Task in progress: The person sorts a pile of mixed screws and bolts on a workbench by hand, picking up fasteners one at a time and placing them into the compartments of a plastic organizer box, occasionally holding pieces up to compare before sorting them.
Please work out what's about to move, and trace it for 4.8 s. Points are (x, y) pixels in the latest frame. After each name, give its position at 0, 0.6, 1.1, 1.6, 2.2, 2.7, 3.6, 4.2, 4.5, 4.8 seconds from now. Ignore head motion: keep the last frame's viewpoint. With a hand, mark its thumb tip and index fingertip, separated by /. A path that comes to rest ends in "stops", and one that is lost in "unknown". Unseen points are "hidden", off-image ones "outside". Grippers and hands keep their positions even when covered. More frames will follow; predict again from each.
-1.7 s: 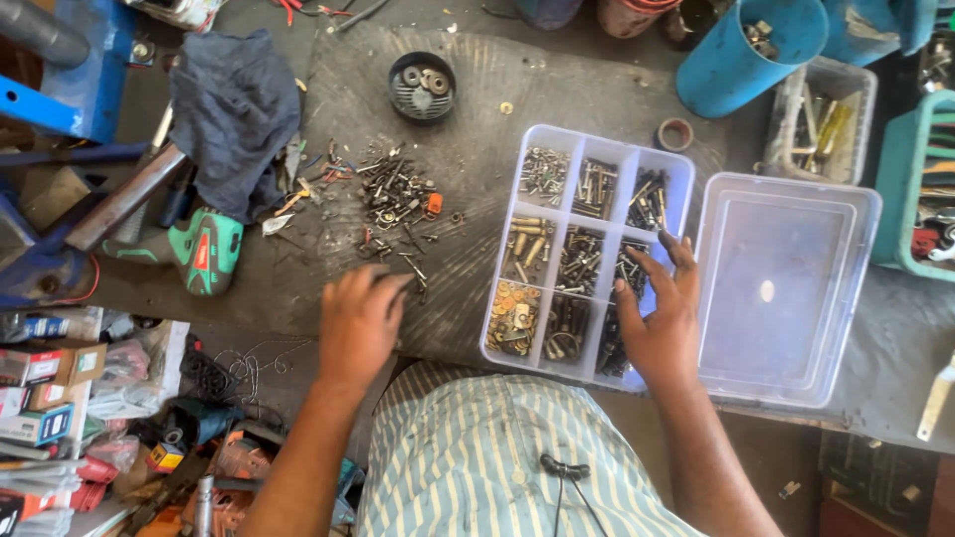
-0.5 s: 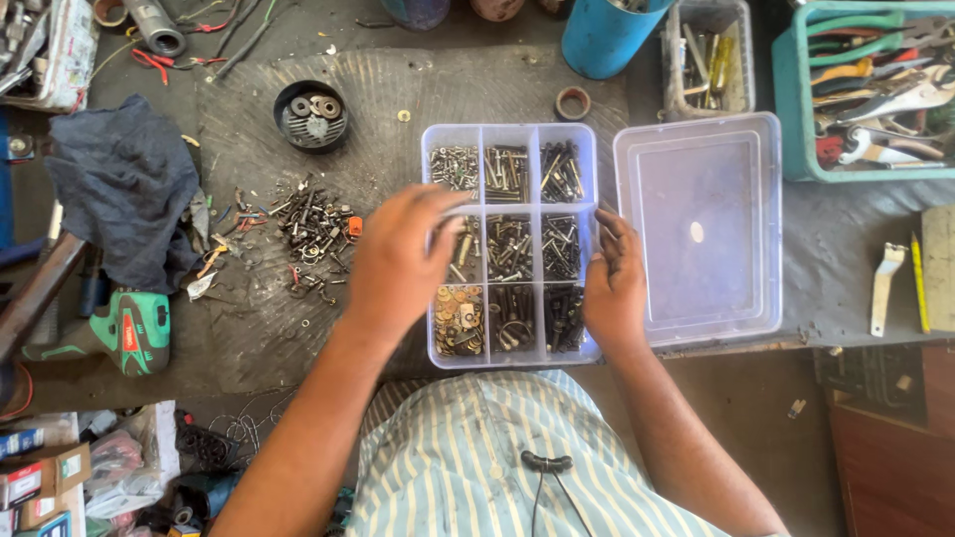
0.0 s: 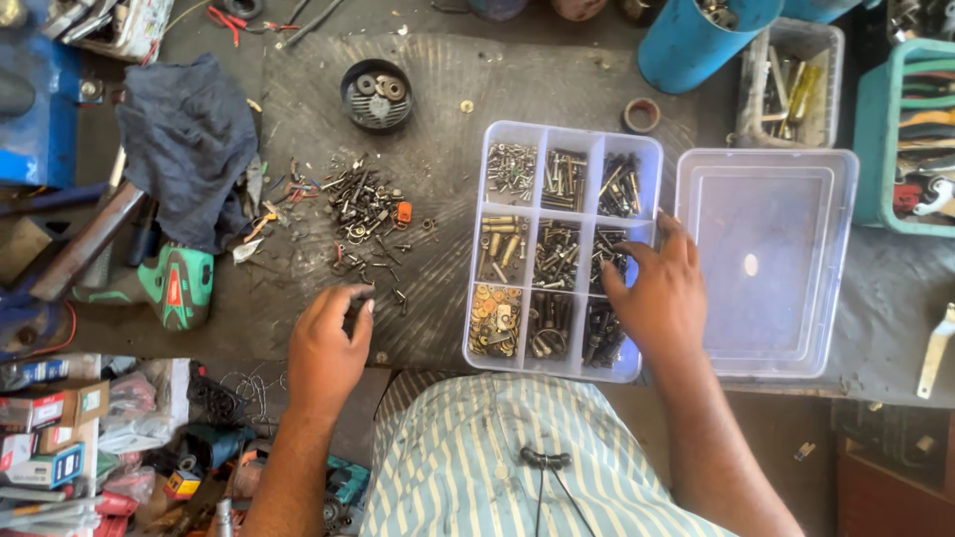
left hand: (370, 305)/(365, 291) (390, 306)/(393, 288) (409, 318)/(399, 313) (491, 300)/(485, 290) (431, 267)/(431, 254) (392, 275)/(379, 269) (404, 303)/(412, 288) (348, 282)/(359, 267) (377, 277)/(378, 273) (411, 292)/(407, 267)
right hand: (606, 268)/(621, 248) (616, 250)/(627, 243) (620, 250)/(626, 234) (663, 247)/(667, 214) (665, 245)/(670, 209) (670, 250)/(681, 216) (422, 277)/(427, 260) (413, 267)/(421, 255) (421, 274)/(431, 266) (421, 262)/(431, 248)

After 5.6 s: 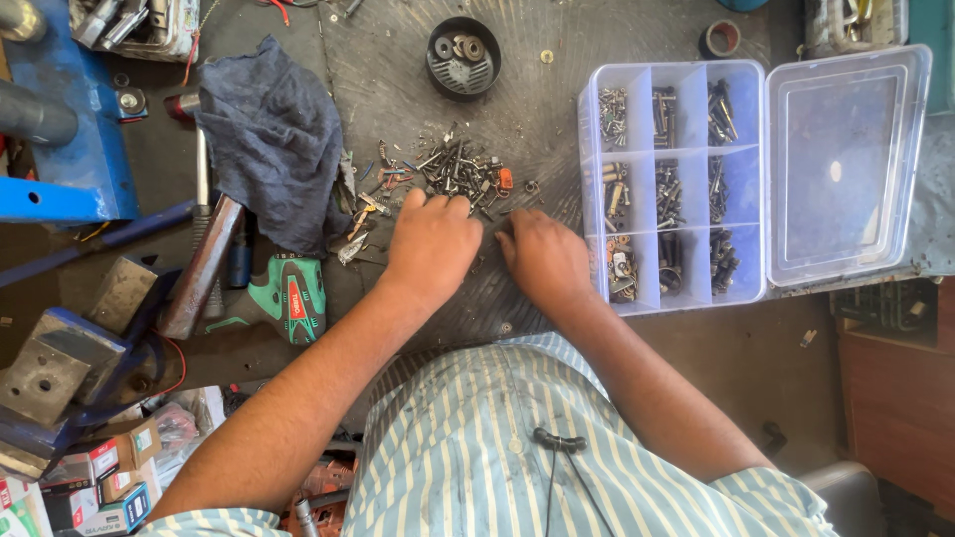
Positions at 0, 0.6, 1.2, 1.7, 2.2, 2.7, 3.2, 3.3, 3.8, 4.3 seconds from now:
left hand: (470, 230)/(467, 238) (429, 230)/(440, 214) (464, 262)/(461, 245) (490, 230)/(486, 215) (496, 228)/(494, 223) (654, 213)/(645, 194) (777, 215)/(755, 161) (781, 222)/(752, 148) (546, 263)/(526, 169) (422, 274)/(403, 257)
right hand: (491, 227)/(507, 218) (495, 236)/(489, 231) (503, 229)/(507, 213) (515, 219)/(509, 206) (543, 322)/(551, 313) (678, 227)/(680, 210) (743, 217)/(698, 210) (758, 201)/(706, 197) (890, 214)/(815, 126) (840, 250)/(872, 135)

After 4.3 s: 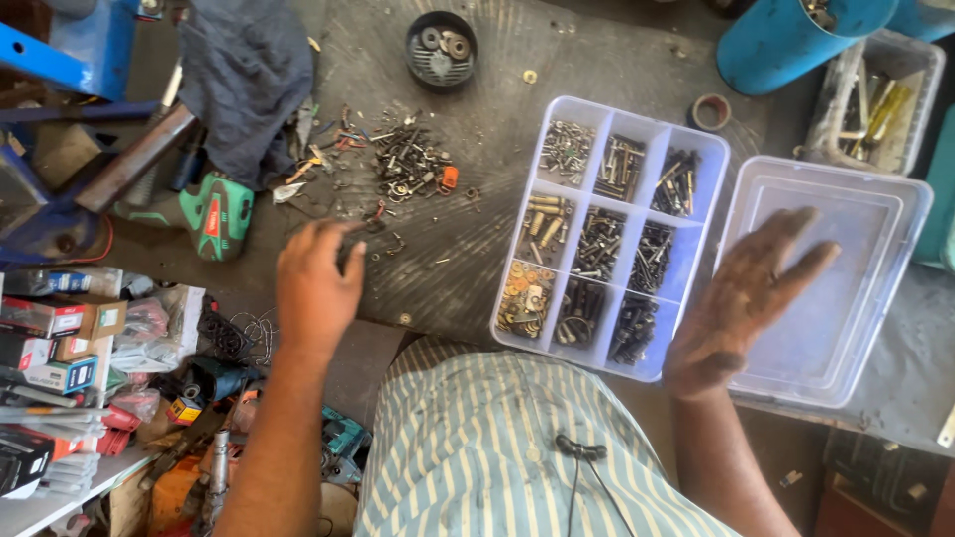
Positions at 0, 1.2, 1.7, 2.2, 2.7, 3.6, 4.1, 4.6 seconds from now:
small dark screw: hidden hidden (356, 197) (449, 285) (446, 288) (528, 331) (640, 326) hidden
left hand: (368, 244)/(356, 223) (398, 242)/(385, 215) (348, 195)/(364, 196) (441, 285)/(442, 284) (445, 275)/(441, 275) (459, 314)/(470, 307) (497, 289)/(510, 273) (385, 259)/(396, 242)
right hand: (745, 354)/(831, 252) (428, 313)/(431, 278) (434, 323)/(442, 294) (447, 303)/(455, 284) (431, 308)/(440, 294) (524, 339)/(531, 330) (638, 335)/(648, 327) (561, 319)/(574, 303)

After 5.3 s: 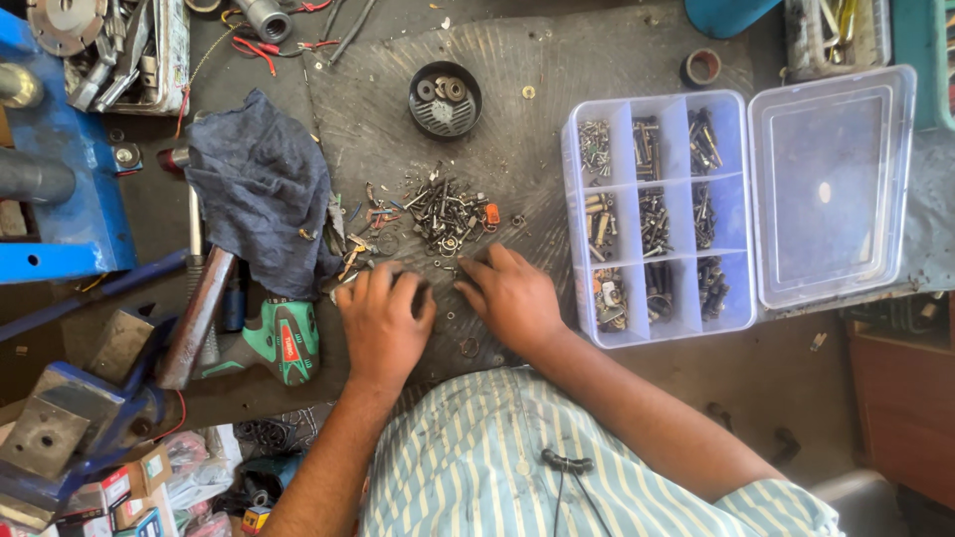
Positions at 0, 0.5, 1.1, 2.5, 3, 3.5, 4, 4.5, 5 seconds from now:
small orange plastic piece: (491, 213) (491, 213) (491, 213) (491, 213) (491, 213) (491, 213) (491, 213) (473, 214) (485, 168)
left hand: (428, 293)/(419, 278) (449, 278)/(454, 264) (509, 302)/(505, 290) (537, 299)/(534, 281) (455, 282)/(444, 270) (457, 247)/(441, 245) (698, 235)/(690, 229) (468, 223)/(459, 196) (472, 204)/(464, 175)
right hand: (461, 288)/(463, 263) (468, 292)/(478, 280) (604, 241)/(614, 223) (709, 235)/(718, 221) (681, 223)/(688, 196) (683, 223)/(693, 199) (746, 204)/(719, 184) (730, 203)/(708, 187) (729, 204)/(708, 187)

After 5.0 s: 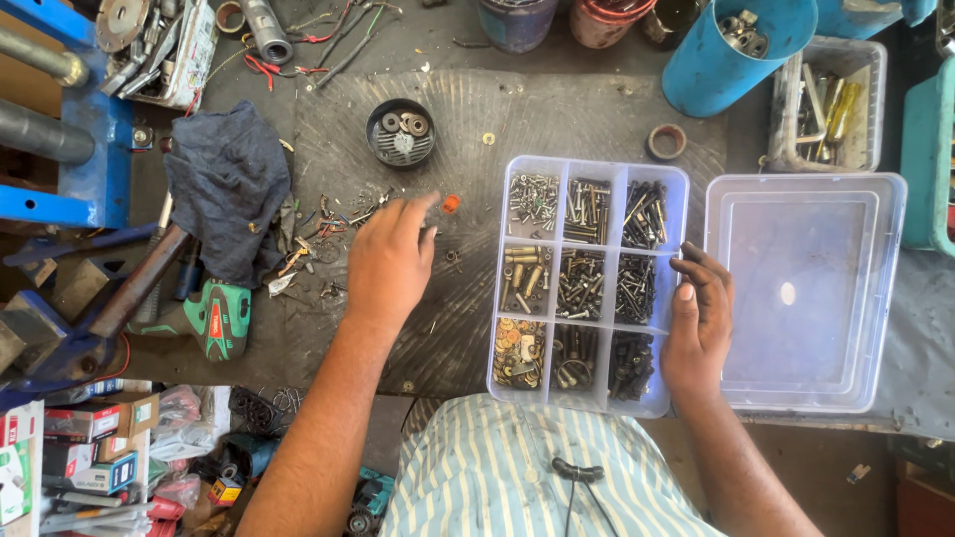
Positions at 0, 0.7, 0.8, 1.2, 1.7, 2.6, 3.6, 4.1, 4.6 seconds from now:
left hand: (436, 234)/(431, 206) (435, 248)/(425, 222) (442, 263)/(431, 247) (444, 256)/(438, 246) (458, 261)/(448, 251) (482, 263)/(477, 261) (515, 359)/(511, 360) (522, 372)/(514, 371) (495, 264)/(495, 254)
right hand: (684, 286)/(673, 265) (683, 285)/(670, 265) (684, 285)/(671, 266) (683, 285)/(671, 266) (683, 284)/(670, 265) (684, 285)/(670, 267) (679, 284)/(672, 263) outside/(524, 512) outside

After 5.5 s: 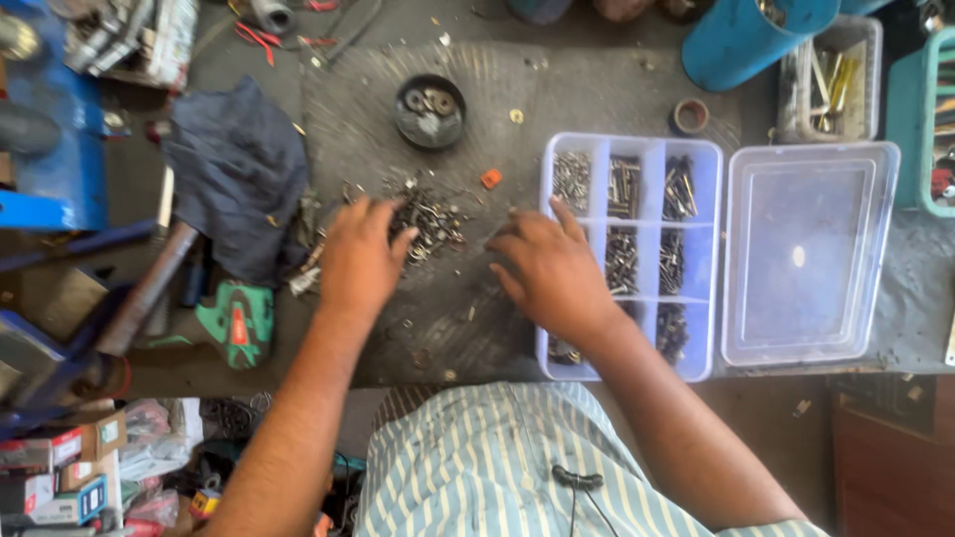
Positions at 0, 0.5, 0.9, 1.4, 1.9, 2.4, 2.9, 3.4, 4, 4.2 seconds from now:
left hand: (416, 234)/(399, 201) (390, 226)/(382, 201) (425, 225)/(416, 211) (387, 232)/(380, 218) (384, 190)/(394, 222) (425, 229)/(412, 214) (417, 226)/(400, 216) (402, 230)/(395, 212) (414, 238)/(398, 231) (413, 241)/(402, 232)
right hand: (497, 268)/(495, 242) (451, 233)/(443, 217) (458, 225)/(464, 197) (464, 255)/(467, 241) (461, 265)/(452, 248) (473, 275)/(477, 256) (568, 284)/(575, 258) (644, 300)/(652, 278) (633, 305)/(642, 287) (634, 305)/(642, 287)

